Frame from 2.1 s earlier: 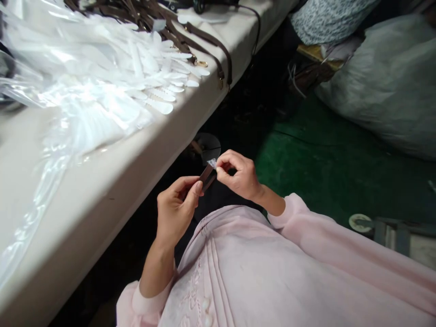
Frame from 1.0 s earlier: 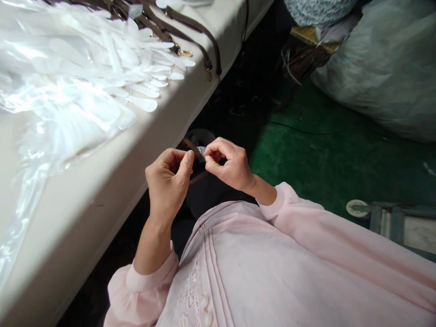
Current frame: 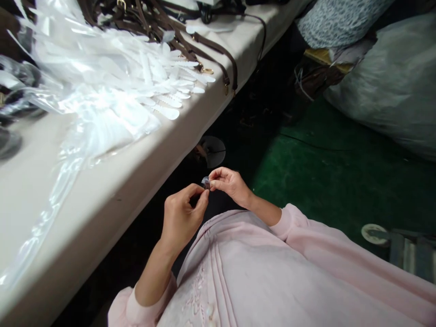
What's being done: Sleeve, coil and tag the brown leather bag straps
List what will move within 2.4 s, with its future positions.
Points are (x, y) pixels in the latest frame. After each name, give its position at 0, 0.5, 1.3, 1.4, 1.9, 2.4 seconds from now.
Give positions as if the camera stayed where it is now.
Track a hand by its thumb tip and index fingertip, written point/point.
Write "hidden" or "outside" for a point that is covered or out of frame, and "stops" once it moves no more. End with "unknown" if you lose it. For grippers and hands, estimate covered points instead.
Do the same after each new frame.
brown leather strap: (206, 186) (207, 202) (213, 206) (215, 206) (221, 181) (212, 186)
clear plastic sleeve: (206, 182) (209, 193) (223, 196) (216, 198) (228, 169) (218, 183)
left hand: (208, 193)/(208, 199) (207, 210)/(207, 215) (208, 213)/(209, 218) (212, 213)/(215, 221) (214, 192)/(216, 195) (208, 190)/(204, 198)
right hand: (210, 184)/(212, 178) (215, 196)/(214, 200) (227, 207)/(227, 212) (223, 204)/(221, 209) (231, 170)/(232, 170) (220, 188)/(219, 193)

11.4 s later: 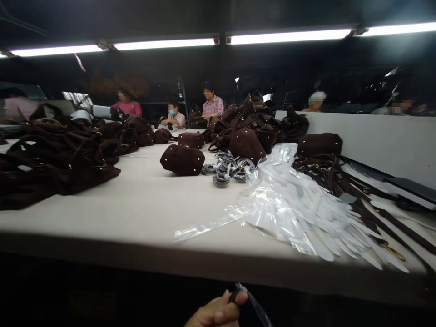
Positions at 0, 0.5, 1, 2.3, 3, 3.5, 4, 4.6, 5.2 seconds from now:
brown leather strap: hidden (250, 308) outside outside (236, 282) (270, 326) outside (258, 318) (254, 295)
clear plastic sleeve: hidden (250, 308) outside outside (236, 282) (270, 326) outside (256, 313) (254, 295)

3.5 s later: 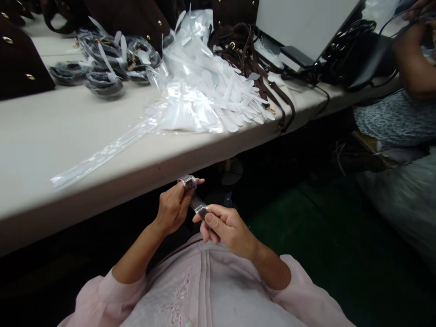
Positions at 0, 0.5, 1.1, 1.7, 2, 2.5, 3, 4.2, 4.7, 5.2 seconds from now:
brown leather strap: (193, 192) (201, 215) (177, 194) (176, 182) (195, 195) (199, 225) (156, 176) (185, 217) (163, 176) (174, 179)
clear plastic sleeve: (193, 192) (201, 215) (174, 192) (176, 182) (195, 195) (199, 225) (156, 176) (185, 217) (163, 176) (174, 179)
left hand: (192, 191)/(198, 183) (201, 223)/(202, 235) (164, 195)/(186, 186) (184, 186)/(183, 171) (194, 206)/(196, 204) (194, 235)/(208, 235) (151, 181)/(166, 167) (172, 227)/(196, 215) (160, 179)/(171, 168) (182, 188)/(184, 173)
right hand: (205, 213)/(196, 222) (202, 208)/(206, 204) (192, 203)/(190, 190) (194, 216)/(189, 229) (203, 211)/(205, 214) (205, 205)/(208, 213) (187, 215)/(183, 201) (199, 199)/(200, 213) (184, 217)/(183, 206) (186, 215)/(178, 226)

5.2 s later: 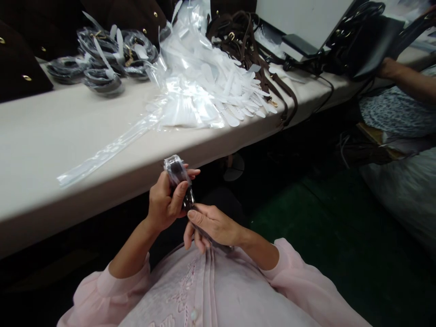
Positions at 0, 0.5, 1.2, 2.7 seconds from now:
brown leather strap: (177, 174) (193, 193) (201, 204) (190, 195)
clear plastic sleeve: (177, 174) (193, 193) (201, 204) (190, 195)
left hand: (185, 183)/(186, 168) (191, 200)/(190, 203) (197, 214)/(204, 215) (196, 212)/(188, 207)
right hand: (190, 210)/(182, 221) (212, 199)/(203, 213) (216, 186)/(202, 181) (202, 203)/(194, 213)

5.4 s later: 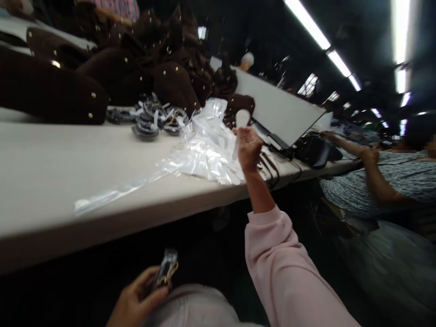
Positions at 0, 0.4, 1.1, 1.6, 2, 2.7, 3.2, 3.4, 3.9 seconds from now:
brown leather strap: (167, 269) (174, 249) (188, 253) (199, 263) (203, 261) (203, 267) (203, 266) (203, 266) (203, 263)
clear plastic sleeve: (168, 264) (175, 244) (189, 249) (199, 260) (204, 258) (204, 264) (205, 263) (205, 263) (204, 259)
white plastic tag tie: (242, 121) (196, 253) (209, 286) (213, 288) (217, 290) (211, 300) (215, 280) (214, 280) (215, 301)
left hand: (170, 279)/(169, 267) (178, 271)/(174, 252) (194, 277)/(190, 253) (204, 292)/(202, 260) (209, 293)/(207, 258) (207, 297)/(195, 253) (205, 300)/(201, 265) (204, 298)/(202, 264) (204, 277)/(203, 258)
right hand: (239, 131)/(234, 132) (203, 253)/(203, 261) (199, 260)/(193, 263) (197, 268)/(195, 268) (207, 268)/(202, 267) (210, 272)/(207, 278) (209, 292)/(196, 271) (207, 288)/(196, 271) (207, 270)/(203, 273)

